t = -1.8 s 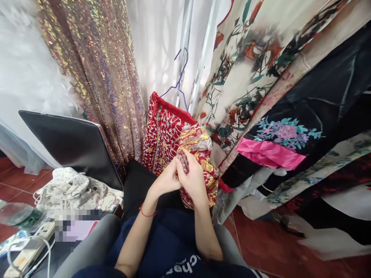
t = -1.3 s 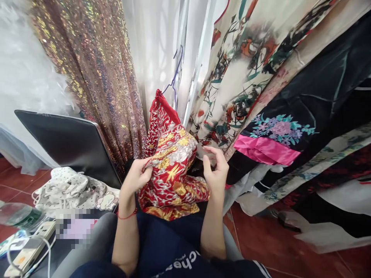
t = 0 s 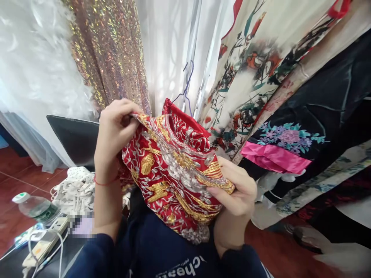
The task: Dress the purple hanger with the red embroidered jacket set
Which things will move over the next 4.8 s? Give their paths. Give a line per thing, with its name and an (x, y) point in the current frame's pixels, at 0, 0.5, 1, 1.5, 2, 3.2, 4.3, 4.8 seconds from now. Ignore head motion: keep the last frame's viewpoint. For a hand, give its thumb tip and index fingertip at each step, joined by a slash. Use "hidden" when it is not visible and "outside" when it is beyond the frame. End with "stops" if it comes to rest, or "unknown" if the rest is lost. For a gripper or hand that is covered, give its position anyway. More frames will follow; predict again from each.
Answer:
red and gold embroidered jacket: (174, 178) (173, 177) (181, 158) (172, 155) (129, 131) (94, 136) (98, 137) (98, 138)
red embroidered skirt: (187, 130) (187, 130) (187, 130) (187, 130) (187, 130) (187, 130) (169, 148) (183, 143)
left hand: (135, 121)/(143, 121) (198, 135)/(189, 132) unknown

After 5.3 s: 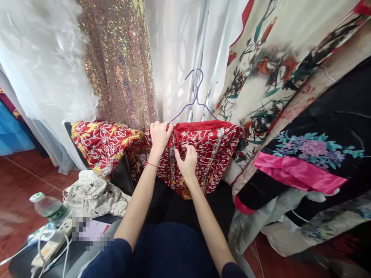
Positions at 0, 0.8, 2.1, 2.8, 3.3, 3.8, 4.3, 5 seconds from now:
red embroidered skirt: (194, 157) (195, 157) (194, 157) (194, 156) (196, 156) (197, 156) (193, 157) (192, 145)
left hand: (172, 123)/(169, 132) (170, 126)/(169, 132) (172, 128)/(170, 132) (171, 130)/(169, 132) (168, 134)/(171, 129) (163, 136)/(171, 128) (160, 135)/(171, 127) (171, 134)/(171, 123)
right hand: (180, 148)/(182, 148) (182, 159)/(178, 162) (196, 174)/(196, 172) (192, 158)/(194, 156) (171, 136)/(172, 137) (176, 140)/(179, 147) (204, 139)/(210, 153) (172, 135)/(172, 138)

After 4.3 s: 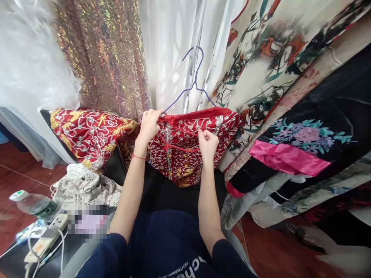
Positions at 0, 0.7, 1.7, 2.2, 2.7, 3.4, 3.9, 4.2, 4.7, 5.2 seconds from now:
red embroidered skirt: (190, 147) (191, 135) (194, 132) (195, 136) (186, 129) (192, 129) (194, 140) (191, 145) (183, 151) (162, 151)
left hand: (155, 124)/(167, 115) (167, 123)/(167, 111) (167, 111)/(167, 114) (168, 115)/(167, 113) (149, 100)/(152, 103) (150, 106)/(151, 110) unknown
right hand: (202, 127)/(207, 142) (168, 123)/(168, 127) (165, 142)/(164, 148) (164, 152)/(161, 158) (213, 118)/(217, 116) (234, 118)/(239, 127) (244, 120)/(241, 126) (234, 132)/(238, 137) (194, 151)/(200, 160) (164, 145)/(164, 132)

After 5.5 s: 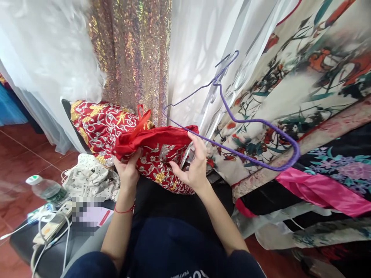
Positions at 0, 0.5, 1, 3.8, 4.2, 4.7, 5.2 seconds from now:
red embroidered skirt: (162, 156) (168, 166) (167, 138) (99, 135) (99, 135) (64, 102) (159, 144)
left hand: (141, 150)/(136, 146) (145, 155)/(140, 152) (136, 114)/(140, 114) outside (66, 162)/(67, 158) (16, 135)/(37, 127) (130, 141)/(133, 134)
right hand: (171, 161)/(194, 139) (189, 166)/(202, 141) (168, 150)/(169, 140) (98, 136)/(84, 124) (93, 144)/(79, 132) unknown

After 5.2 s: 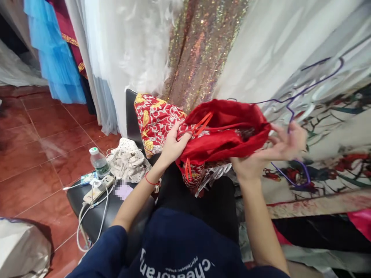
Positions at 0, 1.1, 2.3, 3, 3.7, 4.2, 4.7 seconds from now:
red embroidered skirt: (217, 141) (222, 178) (245, 177) (255, 173) (253, 166) (249, 163) (241, 157)
left hand: (187, 132)/(187, 126) (213, 156)/(213, 158) (251, 126)/(244, 128) (241, 136)/(233, 140) (234, 143)/(226, 138) unknown
right hand: (233, 136)/(266, 113) (250, 183)/(237, 179) (310, 186)/(294, 184) (327, 152)/(307, 147) (290, 127)/(280, 125) (294, 133)/(284, 127) (302, 135)/(291, 128)

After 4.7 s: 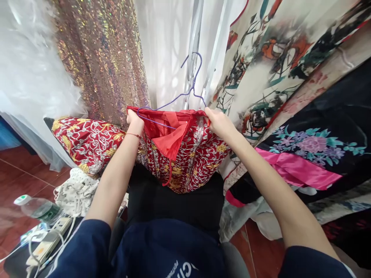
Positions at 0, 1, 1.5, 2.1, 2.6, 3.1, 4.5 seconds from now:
red embroidered skirt: (181, 151) (184, 152) (181, 152) (180, 152) (179, 152) (179, 152) (190, 151)
left hand: (135, 104)/(136, 108) (151, 122)/(148, 113) (142, 113)/(140, 117) (143, 114)/(144, 118) (151, 118)/(147, 123) (155, 122)/(155, 112) (162, 125)/(158, 129)
right hand: (208, 118)/(201, 116) (202, 121)/(203, 115) (182, 134)/(179, 137) (174, 132)/(170, 131) (159, 113)/(162, 115) (158, 117)/(159, 117) (160, 161)/(161, 163)

